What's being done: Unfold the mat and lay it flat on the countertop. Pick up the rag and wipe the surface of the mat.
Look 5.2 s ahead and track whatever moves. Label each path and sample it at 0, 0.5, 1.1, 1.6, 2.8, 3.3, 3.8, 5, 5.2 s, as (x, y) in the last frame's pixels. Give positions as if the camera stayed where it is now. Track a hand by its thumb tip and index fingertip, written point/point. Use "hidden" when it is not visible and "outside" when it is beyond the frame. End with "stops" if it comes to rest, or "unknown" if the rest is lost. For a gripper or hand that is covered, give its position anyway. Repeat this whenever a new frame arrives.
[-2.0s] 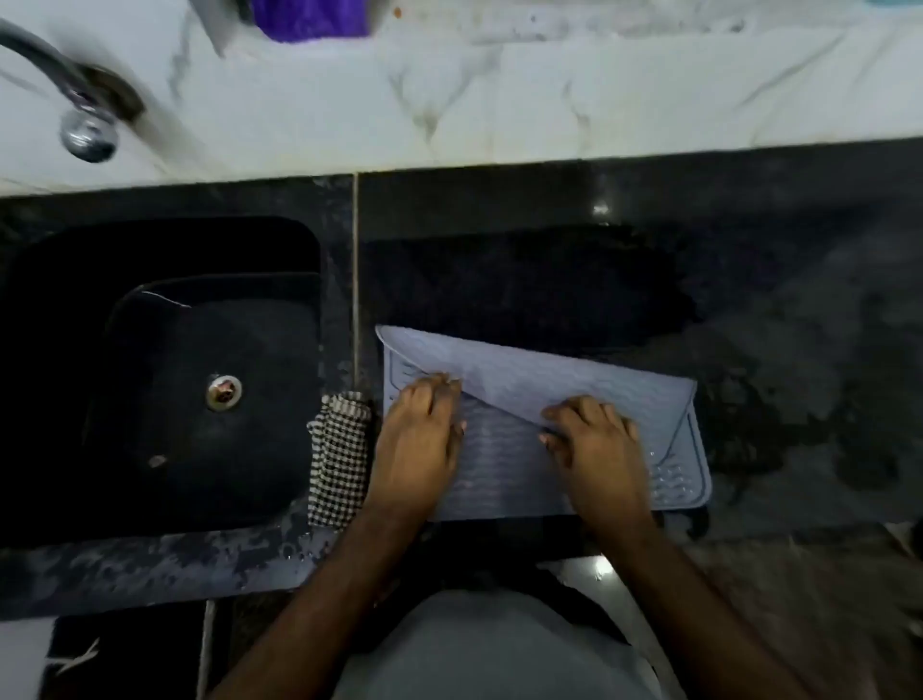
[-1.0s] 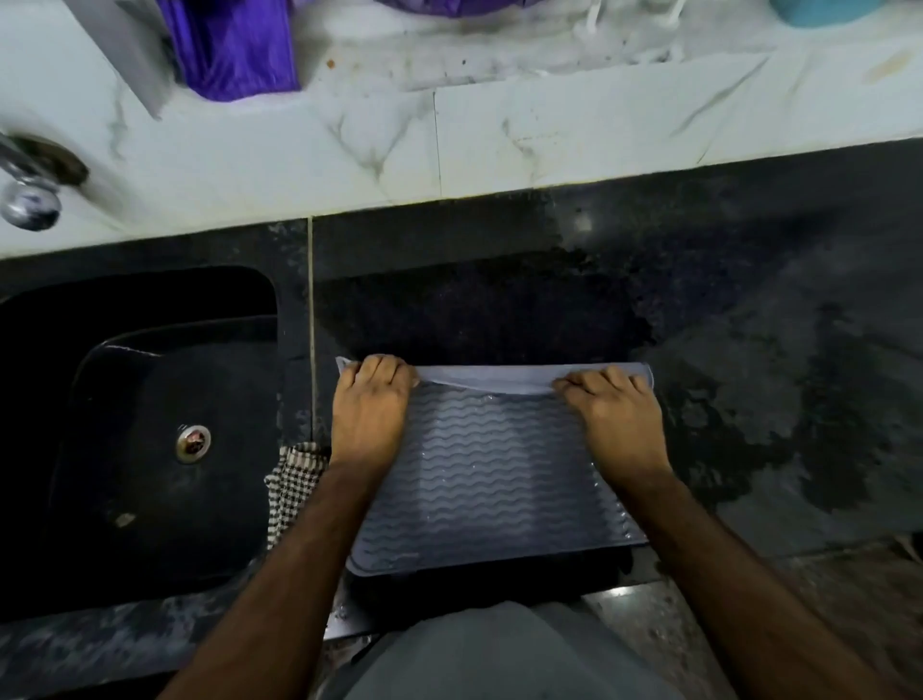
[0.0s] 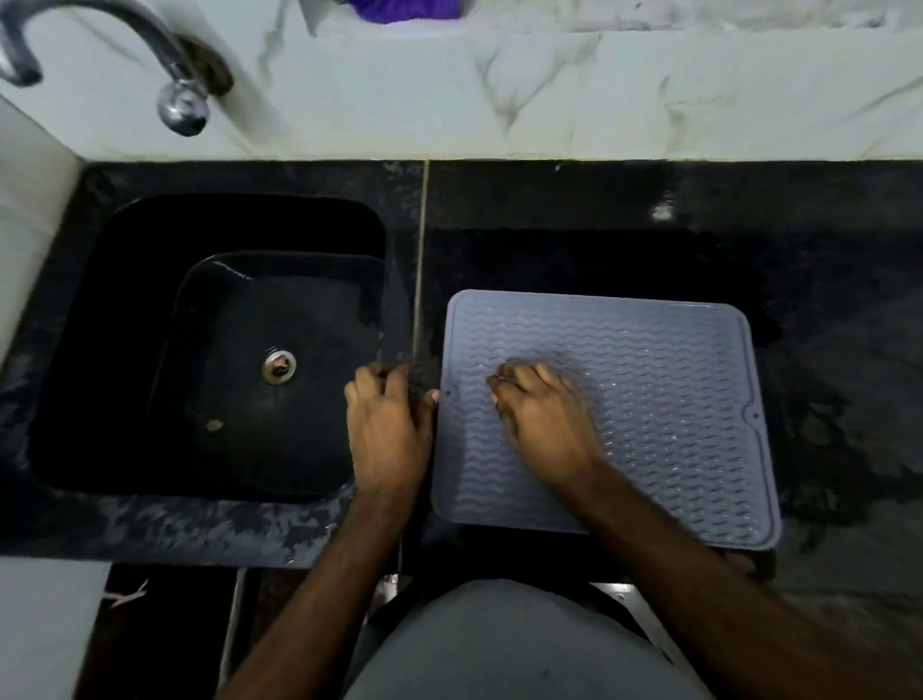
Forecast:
black and white checkered rag: (397, 427) (400, 421) (417, 420) (493, 376) (495, 330) (485, 317) (499, 320) (662, 325) (702, 325)
left hand: (430, 395)/(408, 372) (429, 427)/(375, 415) (434, 402)/(413, 418) (489, 377)/(502, 361) (485, 312)/(465, 286) (469, 356)/(473, 335) (484, 346)/(467, 305) (631, 399)/(595, 307) (631, 400)/(595, 306)
right hand: (502, 401)/(496, 379) (474, 405)/(469, 388) (431, 429)/(434, 414) (478, 352)/(475, 357) (514, 327)/(538, 263) (484, 341)/(476, 312) (502, 318)/(491, 291) (666, 327)/(646, 305) (714, 328)/(687, 306)

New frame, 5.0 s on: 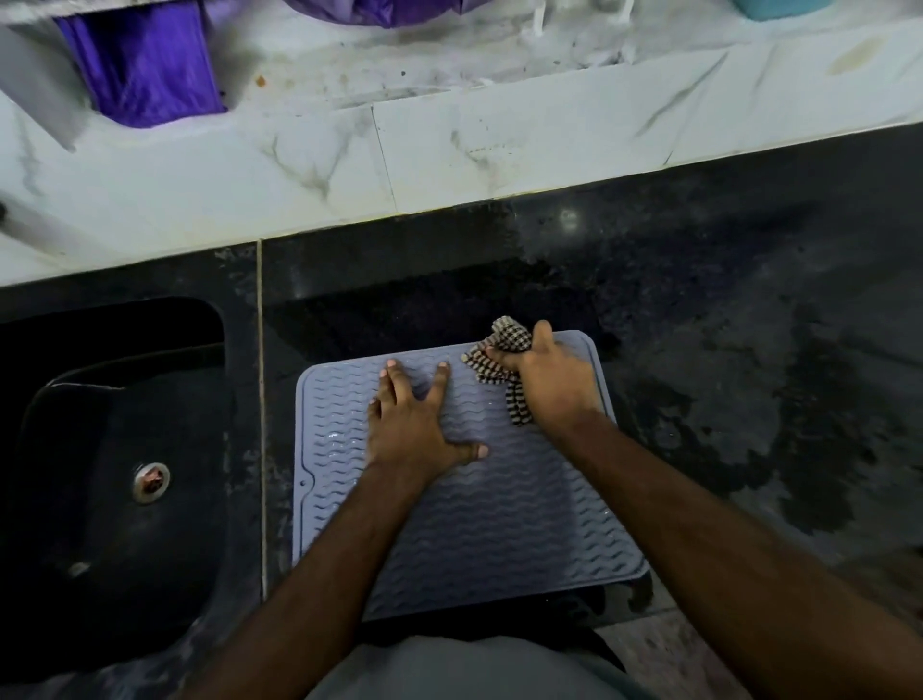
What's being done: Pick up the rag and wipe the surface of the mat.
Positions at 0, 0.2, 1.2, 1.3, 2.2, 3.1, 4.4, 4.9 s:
black and white checkered rag: (505, 364) (540, 357) (582, 352) (557, 381) (313, 420) (342, 405) (504, 385) (553, 385)
left hand: (489, 446)/(440, 359) (488, 448)/(440, 358) (491, 439)/(434, 361) (486, 428)/(431, 363) (304, 455)/(308, 441) (303, 451)/(308, 443) (460, 427)/(384, 371) (463, 428)/(384, 371)
right hand: (508, 365)/(488, 347) (551, 358)/(525, 340) (575, 372)/(562, 343) (540, 369)/(538, 333) (323, 435)/(303, 403) (340, 412)/(334, 388) (533, 373)/(492, 369) (550, 381)/(547, 355)

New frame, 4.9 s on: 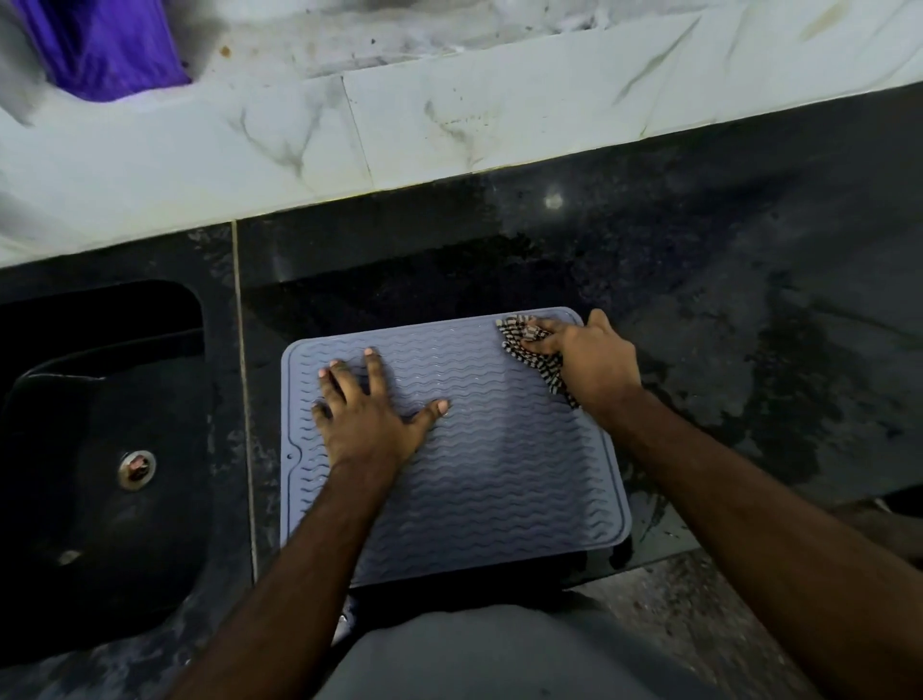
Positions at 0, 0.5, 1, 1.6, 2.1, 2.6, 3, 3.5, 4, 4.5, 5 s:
black and white checkered rag: (534, 355) (563, 367) (576, 397) (415, 431) (304, 425) (297, 404) (399, 388) (408, 384) (494, 372) (518, 367) (582, 362)
left hand: (446, 400)/(367, 347) (446, 400)/(367, 348) (445, 400)/(368, 350) (333, 405)/(310, 373) (271, 448)/(280, 439) (281, 431)/(285, 427) (285, 430)/(301, 388) (414, 413)/(367, 363) (445, 399)/(385, 352) (538, 432)/(468, 346) (551, 412)/(493, 344)
right hand: (531, 351)/(528, 326) (587, 361)/(555, 341) (602, 392)/(572, 376) (395, 390)/(383, 350) (305, 436)/(302, 395) (305, 418)/(287, 385) (425, 404)/(386, 370) (418, 407)/(396, 369) (508, 386)/(478, 359) (525, 380)/(501, 359) (591, 375)/(578, 354)

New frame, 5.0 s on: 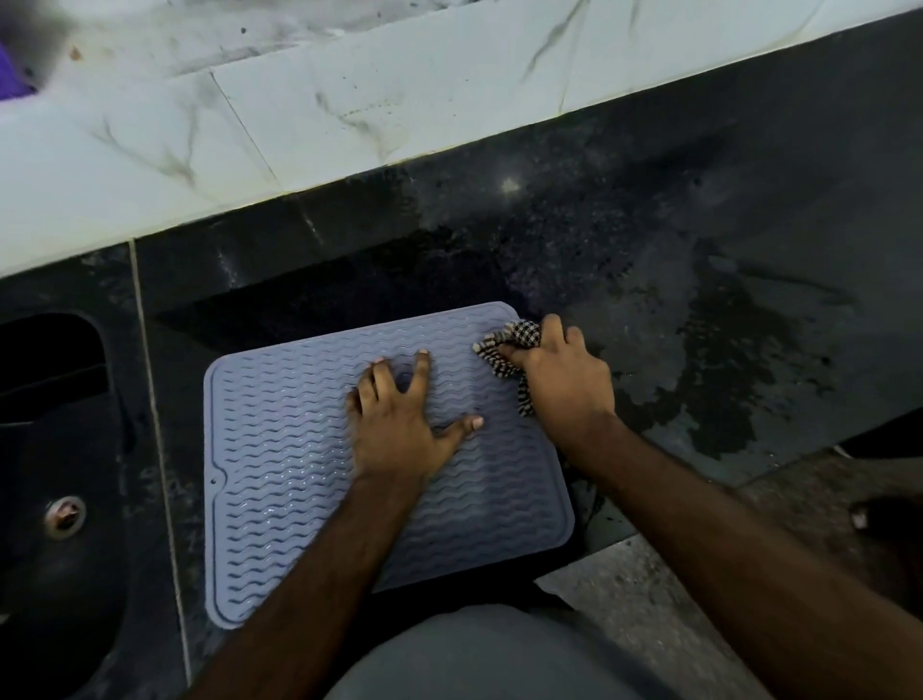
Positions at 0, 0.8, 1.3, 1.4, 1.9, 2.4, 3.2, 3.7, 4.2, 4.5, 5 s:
black and white checkered rag: (509, 354) (457, 377) (466, 373) (461, 374) (400, 379) (399, 376) (345, 385) (301, 406) (295, 402) (286, 402) (225, 425)
left hand: (480, 410)/(418, 345) (469, 423)/(420, 345) (434, 431)/(389, 354) (436, 434)/(390, 354) (422, 438)/(385, 352) (364, 452)/(310, 372) (365, 456)/(307, 367) (359, 452)/(276, 366) (290, 465)/(205, 409) (289, 464)/(190, 393) (275, 465)/(190, 394)
right hand: (519, 367)/(505, 346) (451, 385)/(475, 378) (484, 385)/(470, 369) (482, 383)/(468, 370) (412, 405)/(410, 389) (418, 390)/(397, 373) (358, 407)/(340, 385) (310, 408)/(296, 374) (300, 408)/(295, 369) (283, 402)/(288, 367) (217, 417)/(221, 391)

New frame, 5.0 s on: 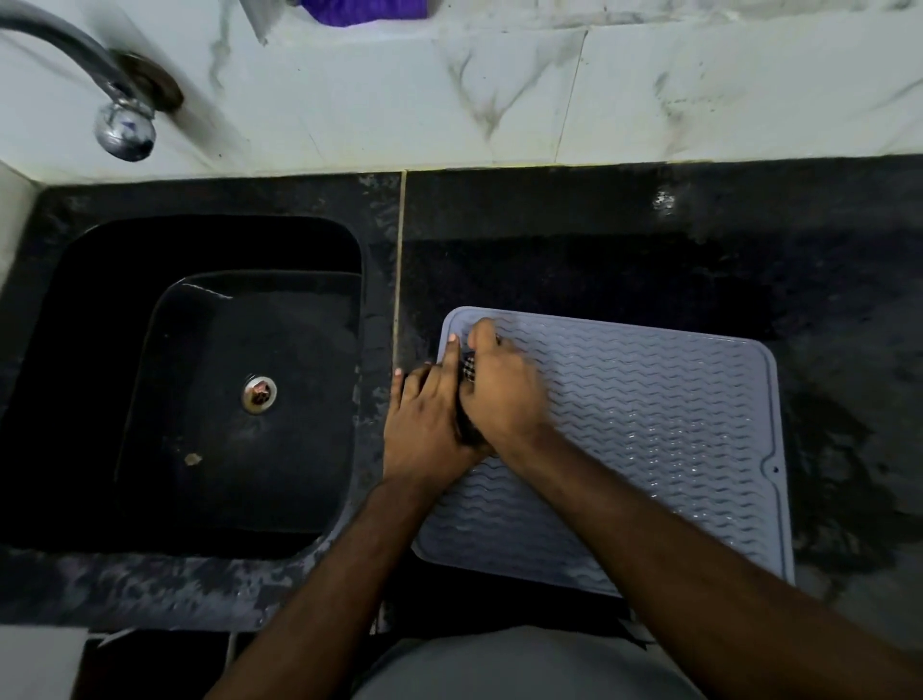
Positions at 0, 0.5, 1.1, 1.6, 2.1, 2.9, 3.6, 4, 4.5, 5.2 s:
black and white checkered rag: (467, 375) (454, 370) (524, 391) (573, 399) (591, 395) (701, 404) (764, 415) (756, 459) (706, 450) (665, 456)
left hand: (503, 430)/(446, 336) (472, 425)/(430, 327) (498, 435)/(443, 329) (521, 438)/(478, 340) (595, 460)/(558, 351) (624, 465)/(539, 354) (709, 478)/(680, 369) (713, 475)/(681, 367) (677, 466)/(680, 368) (623, 459)/(599, 354)
right hand: (462, 365)/(475, 342) (443, 380)/(439, 361) (526, 398)/(510, 389) (587, 417)/(565, 388) (589, 429)/(581, 389) (730, 426)/(688, 391) (785, 434)/(760, 415) (783, 438)/(780, 445) (724, 433)/(709, 438) (692, 428)/(690, 409)

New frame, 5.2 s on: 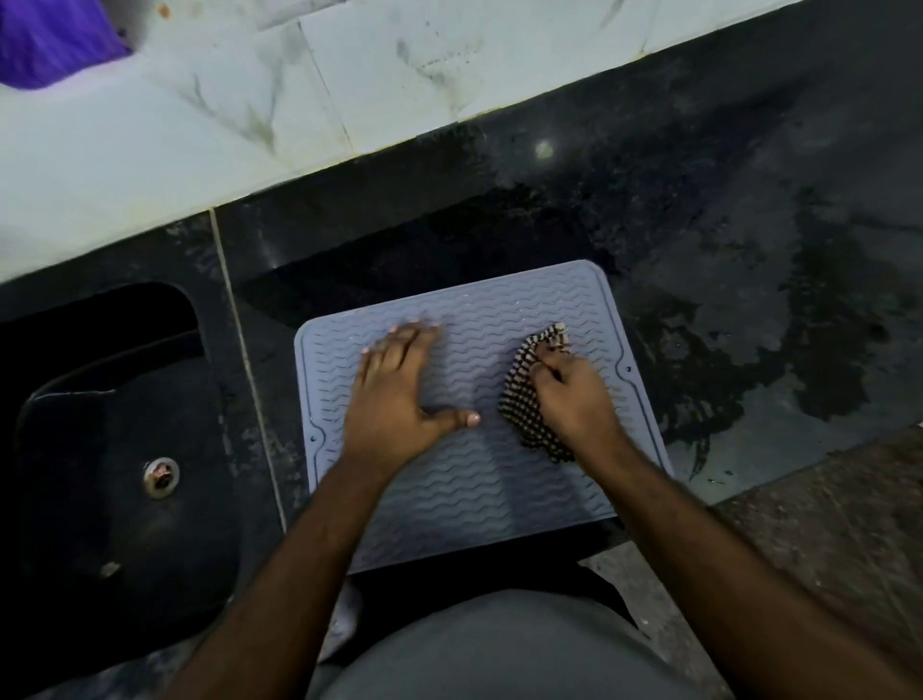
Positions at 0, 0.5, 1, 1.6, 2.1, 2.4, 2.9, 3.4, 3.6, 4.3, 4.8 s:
black and white checkered rag: (528, 394) (473, 391) (466, 397) (384, 414) (349, 430) (297, 431) (316, 447) (341, 423) (378, 411) (398, 395) (454, 380)
left hand: (481, 412)/(436, 323) (469, 424)/(432, 333) (411, 446)/(358, 353) (389, 444)/(355, 353) (329, 475)/(298, 381) (326, 473)/(294, 385) (333, 483)/(292, 379) (339, 481)/(291, 377) (338, 481)/(290, 376) (428, 452)/(355, 349) (473, 426)/(395, 330)
right hand: (538, 360)/(539, 343) (472, 370)/(477, 359) (475, 377)/(487, 357) (388, 390)/(389, 374) (350, 404)/(362, 383) (286, 418)/(300, 413) (311, 448)/(311, 427) (360, 430)/(321, 406) (401, 415)/(358, 401) (412, 428)/(391, 400) (465, 418)/(446, 385)

